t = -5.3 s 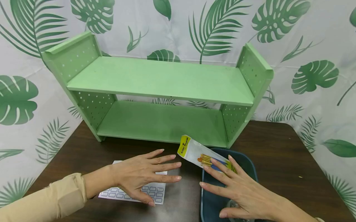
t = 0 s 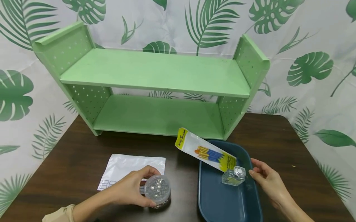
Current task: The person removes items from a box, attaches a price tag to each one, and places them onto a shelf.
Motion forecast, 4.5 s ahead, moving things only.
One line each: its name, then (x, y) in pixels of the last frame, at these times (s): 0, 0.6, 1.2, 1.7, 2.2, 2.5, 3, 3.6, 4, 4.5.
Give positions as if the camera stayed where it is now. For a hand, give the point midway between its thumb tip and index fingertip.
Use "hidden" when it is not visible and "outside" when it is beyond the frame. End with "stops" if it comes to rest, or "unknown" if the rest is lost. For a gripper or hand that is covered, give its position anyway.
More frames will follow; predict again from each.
round clear plastic container of pins: (157, 191) (146, 205) (144, 200) (143, 200) (142, 201) (143, 201) (141, 199) stops
left hand: (161, 189) (148, 202) (147, 199) (146, 199) (146, 201) (146, 200) (121, 158) (110, 158) (111, 159) (112, 161)

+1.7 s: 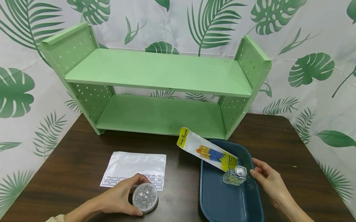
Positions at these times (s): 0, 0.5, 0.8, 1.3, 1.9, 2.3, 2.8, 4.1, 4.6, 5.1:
white sheet of price labels: (135, 170) (135, 170) (135, 170) (135, 170) (135, 170) (135, 170) (135, 169) (132, 165) (133, 161) (134, 160)
small blue-bordered price sticker: (138, 177) (138, 177) (138, 177) (138, 177) (138, 177) (138, 176) (137, 176) (135, 170) (137, 166) (137, 166)
left hand: (148, 197) (148, 199) (148, 198) (124, 156) (112, 157) (113, 158) (114, 159) (114, 152) stops
right hand: (252, 164) (252, 164) (252, 164) (253, 164) (253, 164) (253, 164) (253, 164) (212, 160) (171, 158) (166, 150)

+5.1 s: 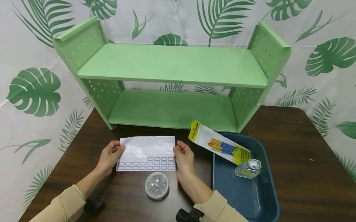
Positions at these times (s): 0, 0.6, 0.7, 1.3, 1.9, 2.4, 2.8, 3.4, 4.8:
white sheet of price labels: (147, 154) (148, 153) (148, 153) (149, 153) (149, 152) (149, 149) (147, 149) (151, 150) (151, 147)
small blue-bordered price sticker: (150, 159) (151, 158) (151, 159) (152, 158) (152, 157) (153, 153) (152, 153) (156, 154) (156, 152)
left hand: (126, 146) (126, 145) (127, 145) (128, 145) (130, 145) (129, 143) (128, 142) (132, 143) (131, 140)
right hand: (177, 144) (177, 146) (176, 146) (177, 147) (177, 146) (178, 146) (175, 145) (165, 151) (167, 147)

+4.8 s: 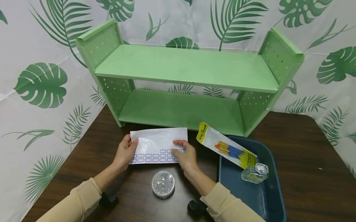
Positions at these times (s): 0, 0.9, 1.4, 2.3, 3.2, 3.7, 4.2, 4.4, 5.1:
small blue-bordered price sticker: (163, 151) (165, 151) (164, 150) (165, 148) (168, 148) stops
left hand: (139, 138) (142, 136) (141, 134) (142, 134) (145, 134) (146, 135) stops

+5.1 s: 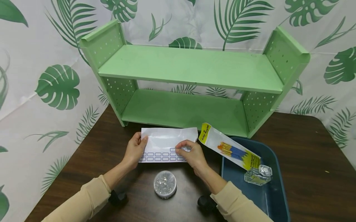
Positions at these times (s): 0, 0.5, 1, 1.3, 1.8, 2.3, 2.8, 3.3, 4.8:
white sheet of price labels: (167, 145) (167, 146) (165, 146) (162, 147) (158, 148) stops
small blue-bordered price sticker: (173, 149) (172, 149) (175, 147) (178, 145) (181, 145) (181, 148) (182, 150) (181, 152) (177, 171)
left hand: (149, 137) (149, 137) (146, 137) (144, 137) (141, 138) (142, 138) (140, 137) (148, 139) (175, 172)
right hand: (178, 150) (178, 150) (180, 148) (183, 146) (185, 146) (186, 148) (186, 150) (185, 152) (180, 169)

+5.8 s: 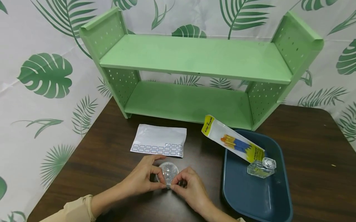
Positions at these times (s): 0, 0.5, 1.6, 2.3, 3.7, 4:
round clear plastic container of pins: (167, 175) (167, 174) (170, 171) (173, 168) stops
small blue-bordered price sticker: (169, 186) (167, 188) (170, 185) (174, 181) hidden hidden
left hand: (166, 186) (165, 191) (169, 187) (171, 182) (170, 179) (171, 179)
right hand: (174, 186) (173, 188) (176, 186) (181, 180) (181, 167) (181, 166)

